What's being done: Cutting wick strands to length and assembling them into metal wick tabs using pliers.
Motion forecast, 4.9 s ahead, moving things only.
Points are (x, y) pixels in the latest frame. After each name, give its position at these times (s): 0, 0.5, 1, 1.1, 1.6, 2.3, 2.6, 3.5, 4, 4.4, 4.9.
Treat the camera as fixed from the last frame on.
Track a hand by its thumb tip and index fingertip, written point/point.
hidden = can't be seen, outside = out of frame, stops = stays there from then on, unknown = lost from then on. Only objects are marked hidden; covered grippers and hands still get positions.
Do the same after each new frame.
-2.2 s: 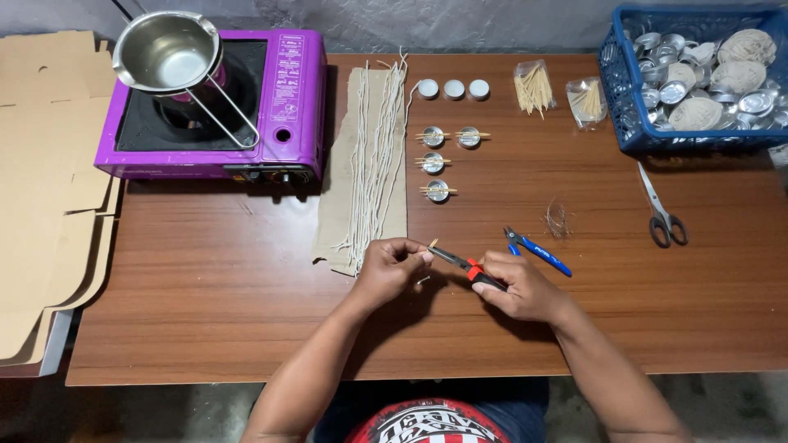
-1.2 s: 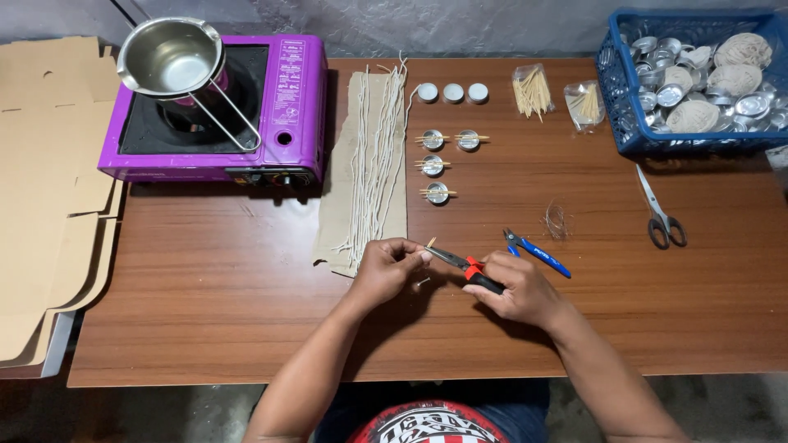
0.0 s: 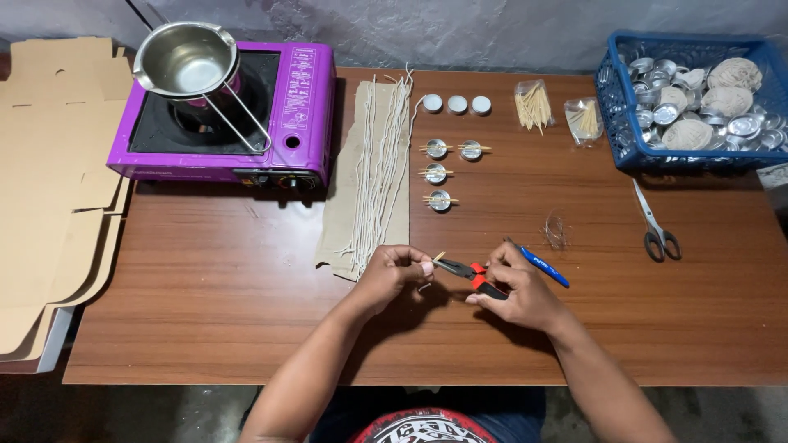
red and black needle-nose pliers: (474, 273) (473, 274) (472, 283) (472, 284) (474, 258) (537, 219) (603, 208) stops
bound toothpick pair wick holder: (436, 260) (436, 271) (434, 280) (435, 281) (438, 260) (439, 257) (435, 254) (433, 265) (438, 268) (445, 260) (447, 260)
left hand: (434, 268)/(433, 265) (433, 276)/(434, 274) (433, 285)/(433, 284) (432, 285)/(432, 284) (437, 271)/(436, 265) (436, 267)/(435, 259) (433, 265)/(433, 257) (421, 268)/(427, 247) (429, 270)/(435, 251) (425, 278)/(424, 267) (416, 285)/(415, 284)
right hand: (471, 299)/(493, 291) (473, 295)/(485, 292) (474, 296)/(485, 300) (474, 297)/(487, 301) (477, 278)/(492, 290) (537, 237)/(545, 248) (600, 225)/(608, 231) (447, 264)/(441, 258) (446, 269)/(442, 265) (454, 263)/(450, 260) (455, 264)/(449, 258)

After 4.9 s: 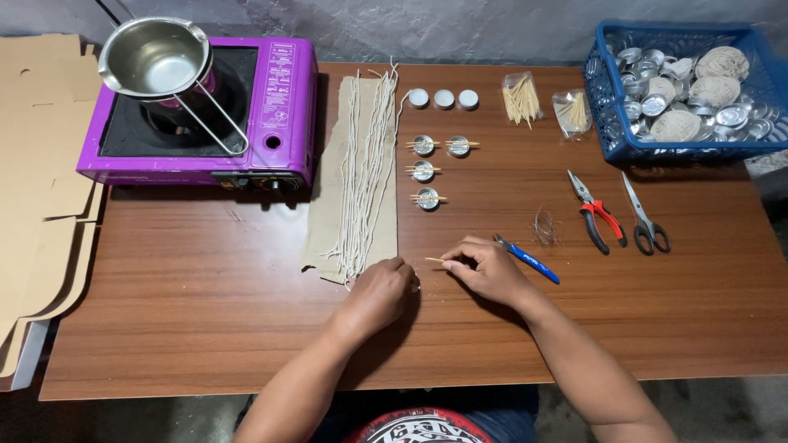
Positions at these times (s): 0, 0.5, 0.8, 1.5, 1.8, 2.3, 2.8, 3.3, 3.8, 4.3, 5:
bound toothpick pair wick holder: (438, 261) (438, 265) (437, 270) (440, 268) (441, 272) (443, 275) (443, 278) (442, 282) (441, 286) (438, 278) (435, 267)
short wick with metal tab: (416, 288) (422, 260) (428, 263) (431, 263) (435, 267) (437, 273) (438, 276) (443, 282) (447, 288) (445, 279) (433, 270)
left hand: (408, 287)/(406, 286) (414, 259)/(417, 256) (425, 262)/(428, 257) (426, 263)/(429, 255) (425, 268)/(432, 264) (427, 273)/(424, 257) (429, 279)/(425, 266) (434, 282)/(431, 268) (439, 287)/(430, 269) (423, 273)/(434, 263) (422, 268)/(425, 264)
right hand: (447, 265)/(441, 259) (448, 272)/(442, 269) (443, 275)/(440, 273) (444, 275)/(442, 272) (445, 277)/(445, 275) (448, 283)/(448, 281) (449, 285)/(449, 283) (448, 286)/(447, 286) (446, 289)/(445, 289) (445, 284)/(445, 284) (445, 271)/(444, 269)

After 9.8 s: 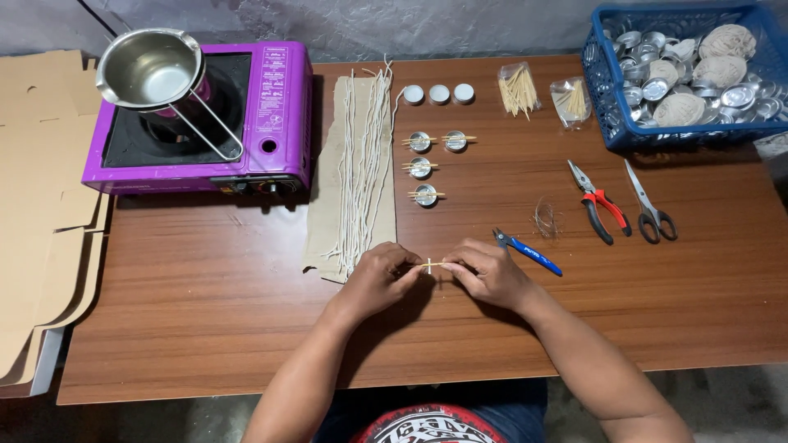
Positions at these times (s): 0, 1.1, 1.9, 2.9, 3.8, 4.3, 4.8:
bound toothpick pair wick holder: (430, 265) (438, 265) (433, 260) (432, 257) (429, 257) (428, 257) (424, 249)
short wick with metal tab: (430, 266) (434, 266) (431, 261) (428, 258) (425, 258) (425, 259) (422, 251)
left hand: (421, 270)/(420, 264) (426, 269)/(427, 264) (424, 267)/(424, 257) (423, 263)/(422, 253) (423, 264)/(420, 253) (416, 263)/(421, 257) (413, 258)/(416, 248)
right hand: (446, 265)/(443, 264) (452, 267)/(448, 267) (652, 115)/(649, 110) (641, 102)/(641, 110) (460, 181)/(472, 159) (456, 181)/(463, 153) (438, 251)/(434, 246)

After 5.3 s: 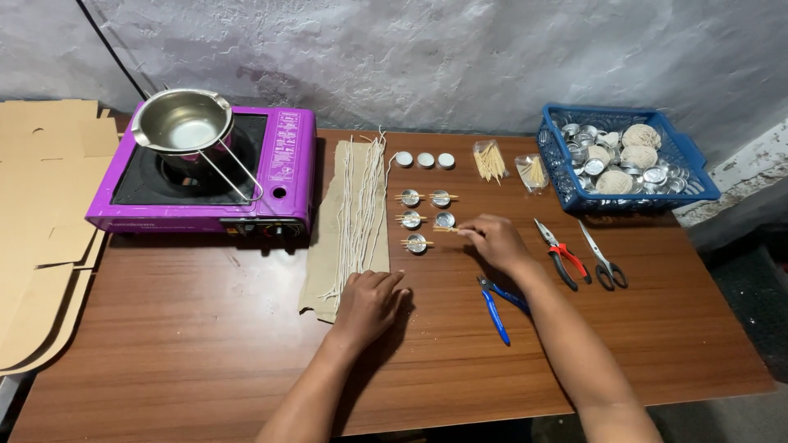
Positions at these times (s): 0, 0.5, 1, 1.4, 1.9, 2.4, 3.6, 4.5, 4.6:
left hand: (403, 290)/(404, 275) (397, 288)/(396, 276) (395, 288)/(397, 278) (380, 278)/(382, 270) (334, 295)/(345, 275) (334, 314)/(348, 289) (311, 304)/(323, 300) (332, 290)/(333, 287) (336, 291)/(335, 281)
right hand: (461, 235)/(459, 232) (458, 220)/(456, 216) (459, 222)/(456, 216) (470, 224)/(465, 216) (514, 250)/(509, 243) (577, 245)/(573, 238) (561, 257)/(563, 257) (610, 279)/(615, 268) (607, 279)/(617, 257)

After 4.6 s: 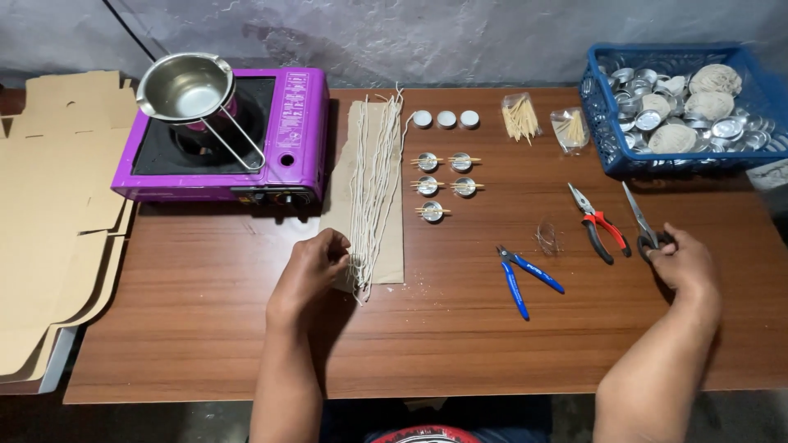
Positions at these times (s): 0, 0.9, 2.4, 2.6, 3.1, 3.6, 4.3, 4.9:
black-handled scissors: (644, 226) (481, 303) (427, 326) (428, 325) (617, 211) (651, 219) (642, 218) (642, 216)
long white wick strand: (359, 197) (372, 205) (378, 207) (380, 205) (366, 204) hidden hidden hidden
left hand: (346, 260)/(345, 250) (387, 288)/(383, 286) (394, 299)/(390, 300) (399, 299)/(395, 297) (345, 260)/(348, 257) (401, 274)/(403, 277) (412, 289)/(421, 283) (416, 274)/(417, 263)
right hand: (651, 251)/(666, 225) (487, 334)/(473, 309) (424, 343)/(426, 344) (425, 344)/(425, 339) (616, 246)/(622, 217) (652, 244)/(668, 222) (649, 236)/(651, 225) (524, 154)/(526, 150)

